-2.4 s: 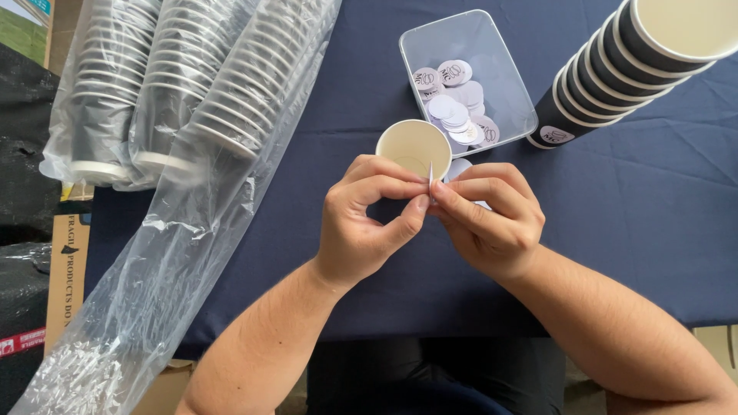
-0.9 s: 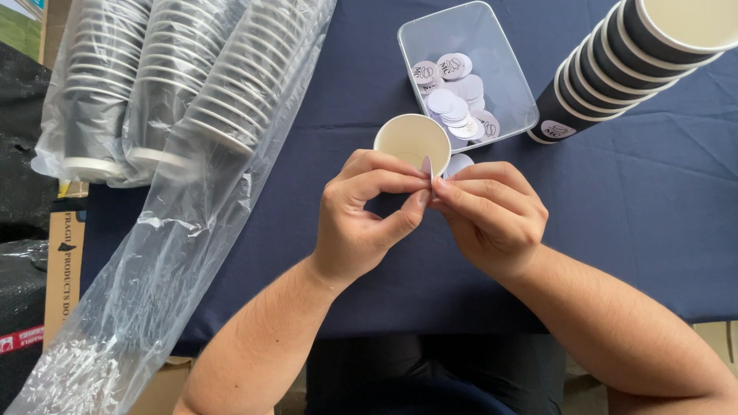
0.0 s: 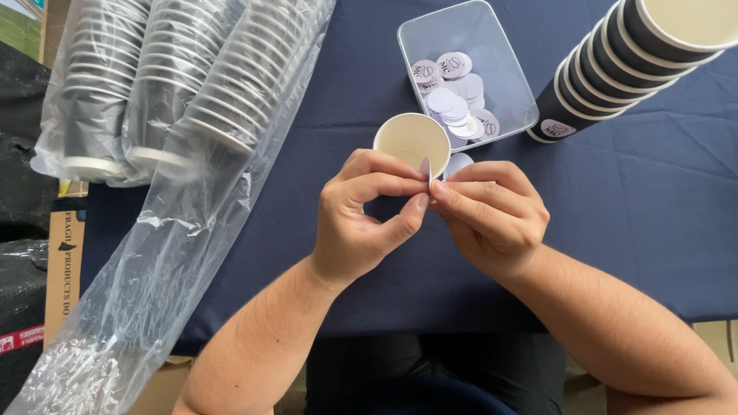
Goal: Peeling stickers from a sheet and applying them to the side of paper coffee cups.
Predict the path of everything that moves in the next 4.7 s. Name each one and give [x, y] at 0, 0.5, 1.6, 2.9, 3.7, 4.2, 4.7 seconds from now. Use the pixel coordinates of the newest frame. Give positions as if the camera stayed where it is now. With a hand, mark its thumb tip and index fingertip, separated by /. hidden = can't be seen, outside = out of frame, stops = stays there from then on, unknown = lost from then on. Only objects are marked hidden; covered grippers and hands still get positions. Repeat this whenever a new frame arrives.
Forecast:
round white logo sticker: [428, 172] [427, 172] [431, 174] [430, 186] [427, 192] stops
left hand: [429, 197]/[427, 187] [429, 195]/[426, 185] [432, 196]/[429, 186] [428, 182]/[424, 188] [427, 187]/[422, 192] stops

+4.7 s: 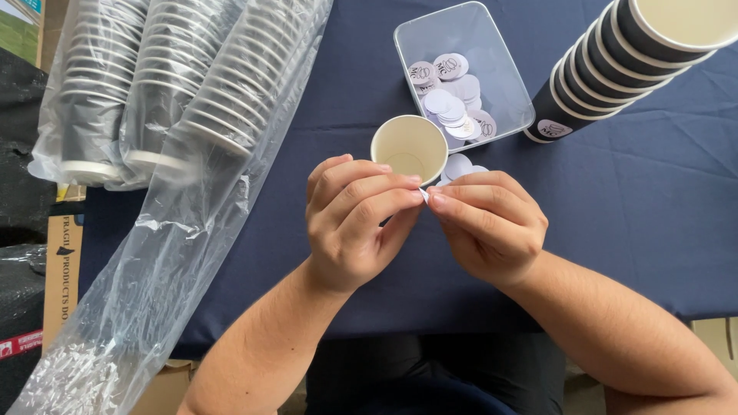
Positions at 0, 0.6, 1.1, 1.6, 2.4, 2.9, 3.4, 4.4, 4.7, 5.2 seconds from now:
round white logo sticker: [424, 196] [445, 197] stops
left hand: [425, 193]/[422, 197] [436, 200]/[430, 204] [426, 204]/[431, 202] [433, 203]/[439, 202] [434, 211]/[435, 204] [434, 209]/[437, 202] [436, 209]/[437, 203] [434, 207]/[439, 202] [437, 212]/[437, 205] [439, 212]/[438, 206]
right hand: [439, 197]/[427, 198] [460, 185]/[450, 171] [451, 190]/[451, 150] [455, 187]/[452, 149] [454, 189]/[456, 152] [455, 188]/[457, 151] [455, 188]/[457, 151] [458, 188]/[460, 152] [456, 191]/[458, 156] [453, 191]/[454, 154]

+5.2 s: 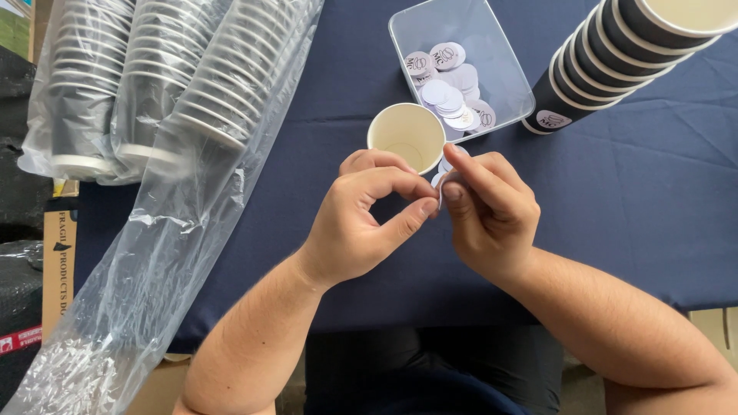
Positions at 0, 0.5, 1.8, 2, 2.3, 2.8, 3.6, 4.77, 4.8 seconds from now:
round white logo sticker: [442, 191] [433, 196] [450, 221] [438, 234] [442, 188] [453, 153] [423, 186] [417, 197] [416, 198]
black paper cup: [406, 138] [406, 138] [406, 138] [406, 138] [406, 138] [404, 153] [384, 162] [389, 174] [388, 174]
left hand: [435, 203]/[435, 197] [428, 201]/[424, 202] [423, 208]/[419, 214] [427, 215]/[419, 216] [403, 187]/[389, 147] [416, 181]/[379, 105] [313, 133]/[358, 80] [320, 156]/[374, 88] [321, 156]/[374, 88]
right hand: [450, 182]/[451, 143] [440, 184]/[417, 161] [451, 215]/[420, 221] [442, 233]/[425, 232] [453, 187]/[449, 184] [469, 154]/[463, 151] [439, 193]/[450, 182] [435, 204]/[445, 199] [434, 204]/[444, 198]

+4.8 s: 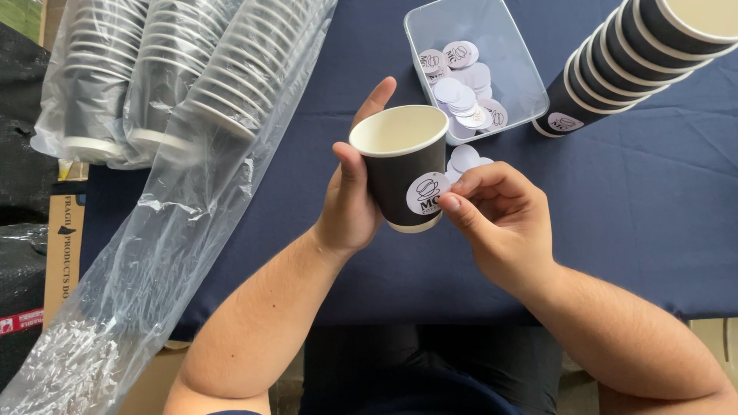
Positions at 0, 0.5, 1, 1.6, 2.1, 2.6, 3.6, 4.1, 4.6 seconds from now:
round white logo sticker: [428, 194] [427, 194] [433, 198] [433, 223] [562, 133] [718, 23] hidden hidden hidden
black paper cup: [402, 168] [402, 168] [403, 168] [412, 184] [683, 102] [731, 9] outside hidden hidden
open plastic sleeve of cups: [238, 84] [238, 84] [238, 84] [238, 84] [238, 84] [238, 84] [238, 84] [238, 84] [297, 54]
left hand: [337, 147]/[391, 82] [337, 149]/[389, 84] [349, 175]/[380, 89] [352, 194]/[400, 108] [390, 181]/[399, 112] [437, 191]/[441, 157] [361, 335]/[368, 321] [25, 359]/outside [183, 390]/[181, 390]
right hand: [445, 201]/[456, 196] [443, 201]/[456, 196] [443, 200]/[458, 198] [422, 232]/[452, 167] [614, 154]/[710, 163] [718, 19]/outside [644, 129]/outside [335, 365]/[322, 343] outside/[119, 399]

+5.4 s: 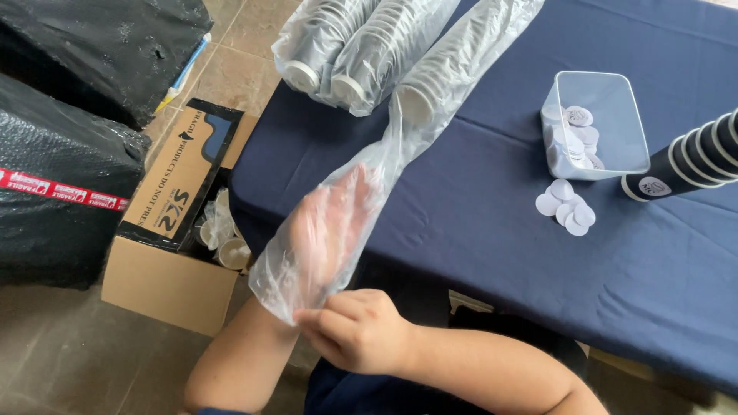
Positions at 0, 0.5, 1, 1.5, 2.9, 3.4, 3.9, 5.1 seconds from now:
open plastic sleeve of cups: [424, 98] [418, 109] [417, 121] [407, 129] [411, 118] [406, 123] [402, 118] [388, 124]
black paper cup: hidden hidden hidden [372, 146] [384, 122] [364, 141] [365, 131] [336, 177]
left hand: [318, 192]/[349, 168] [399, 194]/[367, 134] [386, 215]/[364, 179] [402, 183]/[349, 118] [343, 80]/[337, 67] [358, 133]/[357, 127] [325, 141]/[328, 115] [339, 222]/[312, 156]
right hand: [304, 326]/[304, 315] [398, 209]/[374, 193] [435, 138]/[406, 78] [410, 157]/[385, 100] [413, 155]/[390, 82] [421, 133]/[404, 85] [415, 131]/[395, 84] [425, 102]/[403, 74]

